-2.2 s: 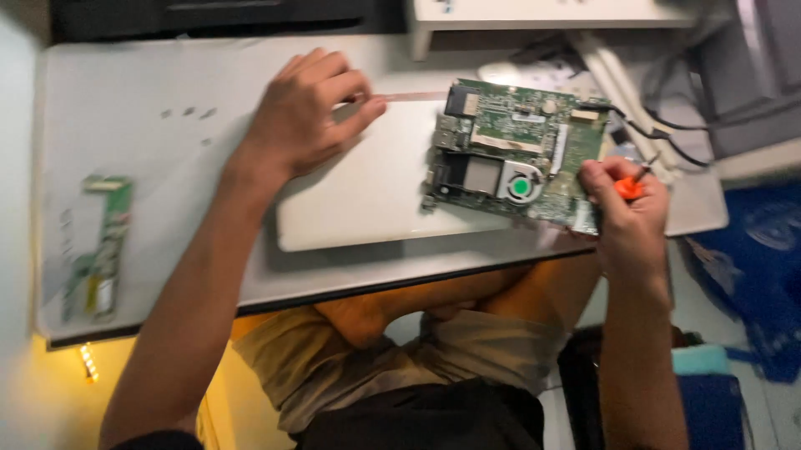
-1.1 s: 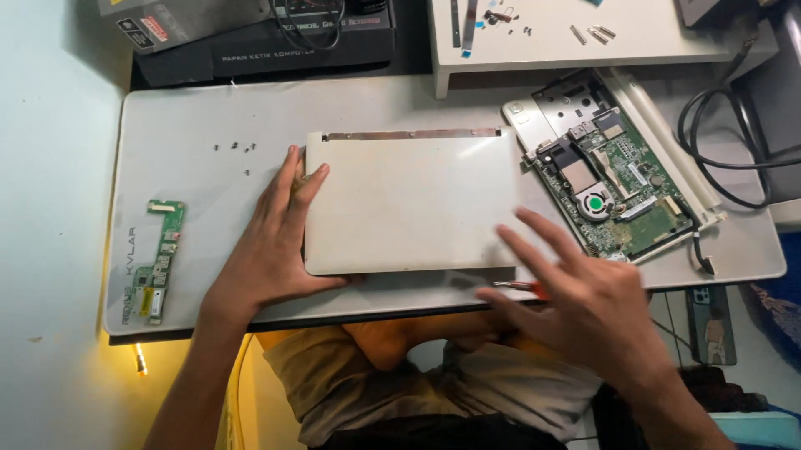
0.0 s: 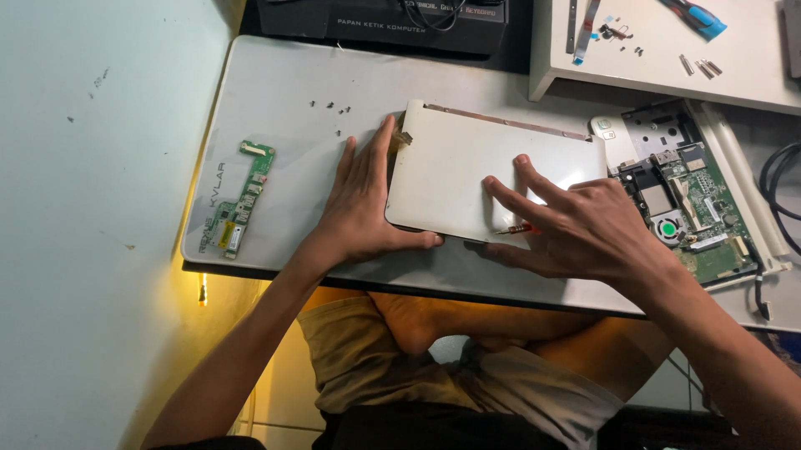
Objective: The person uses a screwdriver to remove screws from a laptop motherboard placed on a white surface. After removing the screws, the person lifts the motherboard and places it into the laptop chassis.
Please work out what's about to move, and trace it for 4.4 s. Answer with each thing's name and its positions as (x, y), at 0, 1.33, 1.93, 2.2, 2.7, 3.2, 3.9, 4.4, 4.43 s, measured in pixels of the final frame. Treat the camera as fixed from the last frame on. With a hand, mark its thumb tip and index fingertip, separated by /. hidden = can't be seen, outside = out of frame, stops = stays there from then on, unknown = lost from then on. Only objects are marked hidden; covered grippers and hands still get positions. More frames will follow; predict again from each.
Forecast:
green laptop motherboard with fan: (685, 212) (685, 212) (680, 205) (677, 201) (711, 218) (698, 226) (617, 177) (594, 214) (578, 235)
orange and black screwdriver: (528, 228) outside (694, 231) (696, 226) (787, 232) (741, 274) (699, 239) (632, 269) (632, 270)
white laptop's hinged screen lid: (497, 177) (543, 53) (535, 67) stops
left hand: (439, 247)/(391, 118) (435, 245)/(430, 159) (437, 254)/(429, 167) (448, 248)/(431, 164) (451, 236)/(438, 167) (449, 236)/(439, 170) (456, 238)/(470, 177) (460, 249)/(450, 159) (458, 240)/(444, 146)
right hand: (494, 261)/(488, 187) (784, 58)/outside (634, 224)/(684, 203) (636, 219)/(685, 205) (717, 223)/(721, 209) (713, 293)/(758, 253) (618, 233)/(635, 240) (586, 244)/(618, 224) (581, 269)/(598, 226)

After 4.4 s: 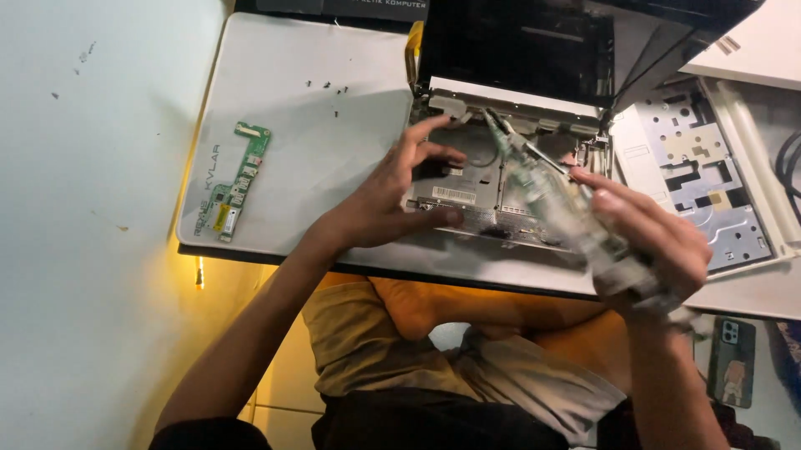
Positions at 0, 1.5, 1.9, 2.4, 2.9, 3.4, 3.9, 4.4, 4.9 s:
green laptop motherboard with fan: (582, 219) (583, 144) (511, 167) (521, 161) (505, 166) (485, 167) (535, 165) (551, 194) (486, 165)
orange and black screwdriver: (639, 256) (633, 275) (533, 263) (539, 267) (513, 270) (511, 262) (614, 269) (687, 229) (594, 182)
left hand: (458, 224)/(445, 127) (438, 177)/(463, 164) (406, 157)/(448, 159) (403, 155)/(441, 166) (440, 205)/(448, 168) (409, 190)/(424, 195) (389, 204)/(449, 191) (362, 152)/(454, 170) (447, 200)/(457, 178)
right hand: (585, 255)/(604, 209) (572, 224)/(618, 212) (541, 190)/(520, 212) (556, 190)/(522, 204) (539, 201)/(492, 205) (499, 221)/(483, 194) (571, 201)/(582, 203) (604, 207)/(694, 171) (558, 161)/(538, 141)

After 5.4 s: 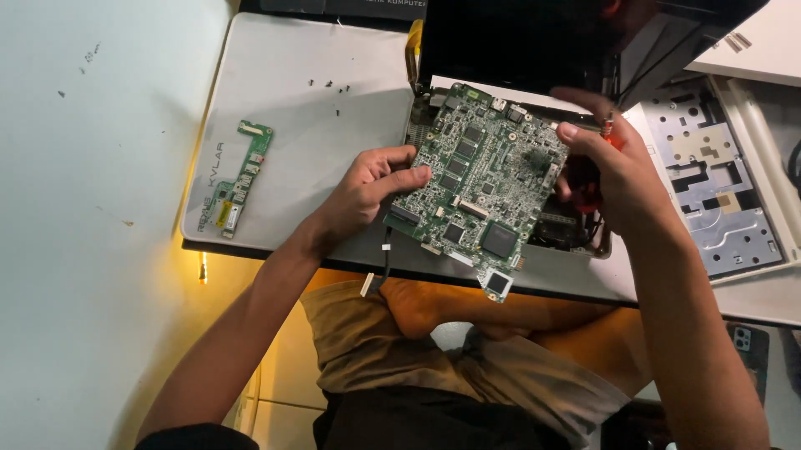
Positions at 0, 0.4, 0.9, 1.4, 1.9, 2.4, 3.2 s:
green laptop motherboard with fan: (482, 181) (484, 208) (534, 202) (491, 247) (540, 215) (492, 179) (421, 152)
orange and black screwdriver: (598, 169) (603, 162) (684, 326) (591, 348) (605, 338) (577, 242) (487, 213)
left hand: (428, 169)/(400, 190) (410, 156)/(434, 168) (392, 134)/(433, 135) (380, 121)/(411, 110) (400, 147)/(420, 121) (391, 186)/(464, 170) (370, 149)/(442, 182)
right hand: (560, 133)/(553, 103) (552, 167)/(544, 160) (621, 256)/(623, 243) (524, 309)/(523, 299) (588, 279)/(568, 267) (468, 294)/(437, 248) (415, 237)/(365, 234)

